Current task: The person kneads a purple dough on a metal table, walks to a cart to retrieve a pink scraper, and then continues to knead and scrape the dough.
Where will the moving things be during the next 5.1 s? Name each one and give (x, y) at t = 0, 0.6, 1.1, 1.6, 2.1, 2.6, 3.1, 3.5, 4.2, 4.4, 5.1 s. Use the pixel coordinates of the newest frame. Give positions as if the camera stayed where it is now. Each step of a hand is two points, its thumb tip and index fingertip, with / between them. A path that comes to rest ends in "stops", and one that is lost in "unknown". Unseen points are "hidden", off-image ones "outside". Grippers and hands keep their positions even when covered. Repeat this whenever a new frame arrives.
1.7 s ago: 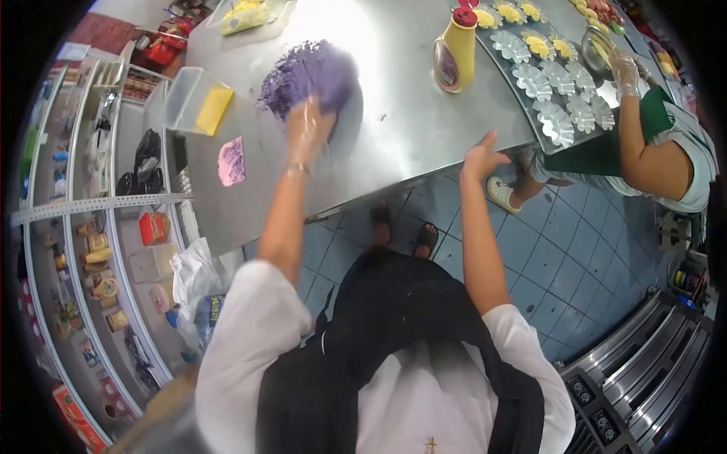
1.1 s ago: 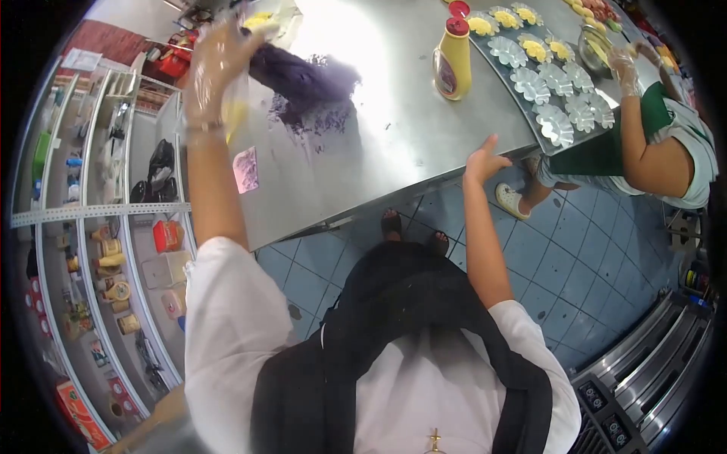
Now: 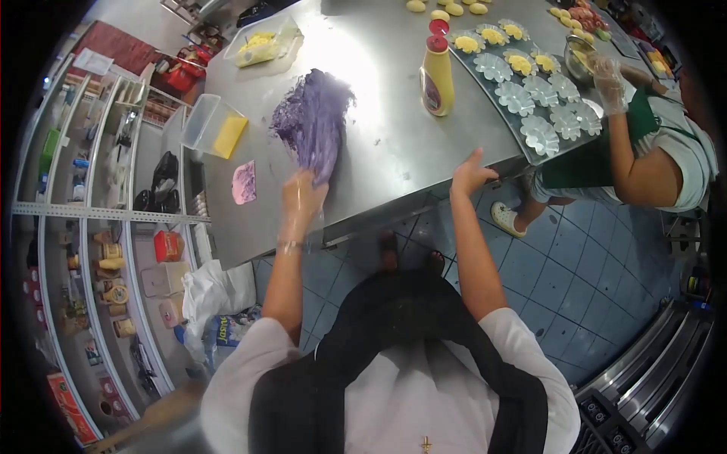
purple dough: (317, 119) (315, 95) (313, 89) (309, 103) (307, 114) (316, 94) (321, 94) (307, 129) (313, 94) (317, 91) (314, 110)
left hand: (322, 183)/(314, 174) (296, 33)/(296, 12) (331, 102)/(316, 74) (323, 121)/(318, 112) (283, 141)/(273, 127) (333, 109)/(312, 75) (326, 80)/(311, 73) (321, 186)/(311, 175) (293, 75)/(283, 45) (346, 105)/(330, 75) (318, 162)/(313, 155)

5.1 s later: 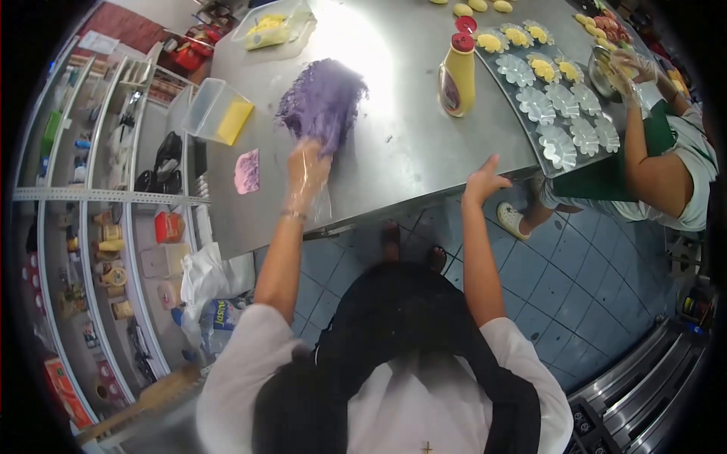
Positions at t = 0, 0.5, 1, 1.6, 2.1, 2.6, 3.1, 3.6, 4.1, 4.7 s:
purple dough: (324, 101) (320, 83) (331, 77) (312, 110) (310, 78) (327, 77) (323, 92) (307, 86) (330, 76) (310, 119)
left hand: (325, 157)/(320, 149) (277, 50)/(261, 28) (352, 78)/(333, 51) (321, 172)/(314, 164) (277, 23)/outside (357, 85)/(338, 56) (323, 124)/(318, 116) (266, 74)/(258, 58) (334, 53)/(319, 39) (284, 189)/(292, 177)

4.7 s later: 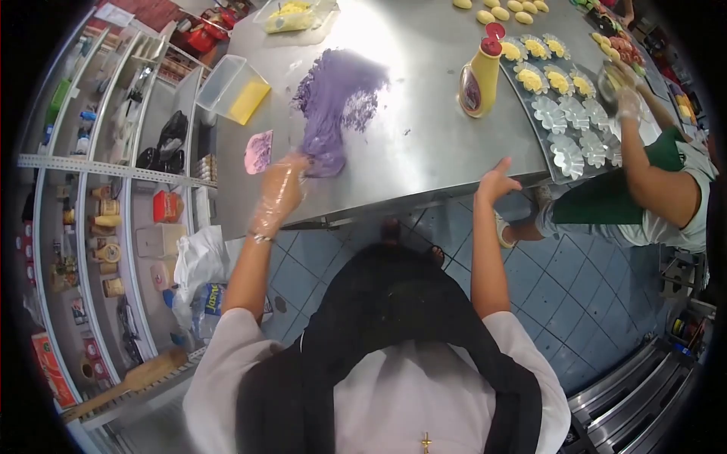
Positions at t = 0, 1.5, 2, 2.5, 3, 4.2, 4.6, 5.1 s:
purple dough: (335, 102) (346, 89) (340, 83) (357, 91) (354, 86) stops
left hand: (301, 169)/(311, 158) (349, 116)/(349, 102) (270, 84)/(264, 43) (350, 55)/(344, 47) (322, 75)/(320, 64) (217, 151)/(237, 100) (198, 156)/(204, 111) (218, 144)/(227, 100)
right hand: (507, 156)/(519, 187) (508, 157)/(519, 185) (508, 157)/(519, 186) (511, 154)/(520, 181) (497, 158)/(517, 173) (300, 253)/(303, 246) (319, 247)/(327, 237) (346, 106)/(323, 112)

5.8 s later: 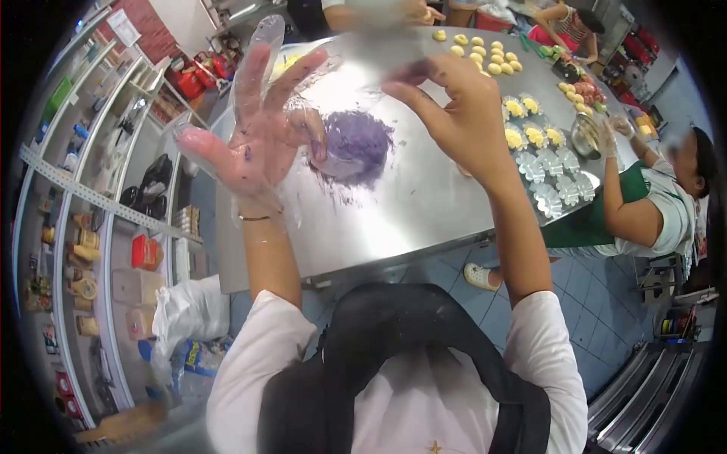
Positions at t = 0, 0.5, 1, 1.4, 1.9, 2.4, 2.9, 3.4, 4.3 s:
left hand: (174, 149)/(260, 44) (88, 122)/outside (147, 122)/outside (256, 20)/outside unknown
right hand: (396, 91)/(400, 78) (360, 13)/(373, 4) (408, 15)/(420, 9) (488, 4)/(490, 0) (399, 174)/(407, 167) (385, 180)/(398, 178) (436, 89)/(417, 93) (426, 87)/(419, 88) (424, 110)/(397, 110)

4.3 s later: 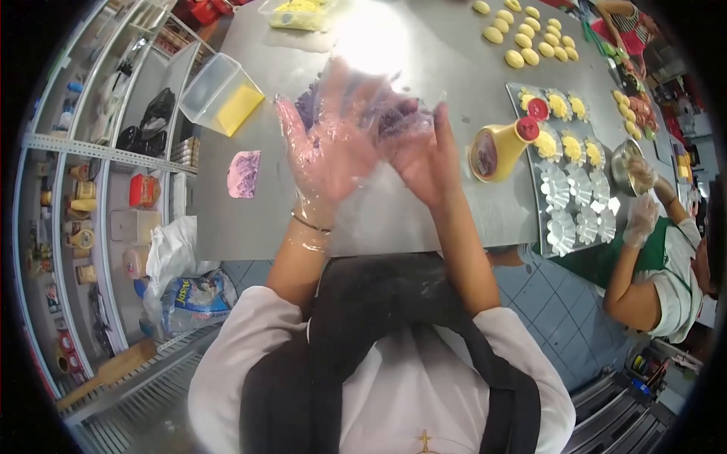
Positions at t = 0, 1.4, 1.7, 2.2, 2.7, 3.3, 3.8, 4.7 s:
left hand: (276, 103)/(342, 60) (330, 160)/(359, 150) (345, 183)/(342, 159) (313, 167)/(316, 160) (339, 169)/(355, 156) (340, 158)/(348, 148) (327, 79)/(324, 80) (388, 120)/(377, 99)
right hand: (433, 108)/(394, 101) (380, 167)/(385, 164) (366, 179)/(372, 173) (351, 187)/(354, 177) (385, 143)/(387, 137) (350, 186)/(354, 175) (427, 195)/(428, 190) (461, 260)/(460, 256)

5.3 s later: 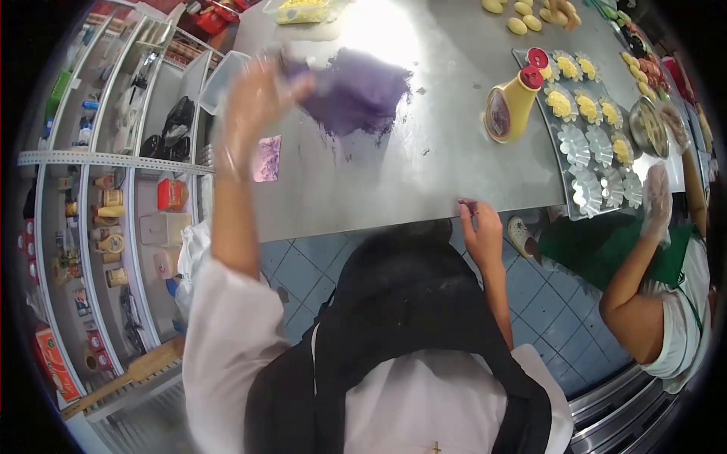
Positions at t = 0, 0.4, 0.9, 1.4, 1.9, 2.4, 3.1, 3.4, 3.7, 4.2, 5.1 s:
purple dough: (356, 94) (360, 89) (367, 93) (338, 98) (357, 75) (373, 90) (350, 89) (362, 84) (359, 91) (346, 102) (348, 111)
left hand: (315, 76)/(293, 55) (335, 93)/(314, 46) (354, 86)/(334, 78) (323, 152)/(307, 147) (357, 77)/(340, 33) (369, 60)/(358, 40) (278, 121)/(263, 112) (348, 97)/(322, 73) (337, 91)/(316, 87) (361, 162)/(337, 133) (351, 190)/(328, 191)
right hand: (463, 209)/(466, 207) (485, 216)/(485, 213) (482, 204)/(482, 201) (457, 175)/(457, 170) (470, 173)/(471, 170) (461, 151)/(462, 147) (466, 149)/(465, 150) (465, 146)/(464, 147) (458, 143)/(458, 145) (460, 146)/(459, 147) (461, 154)/(460, 156)

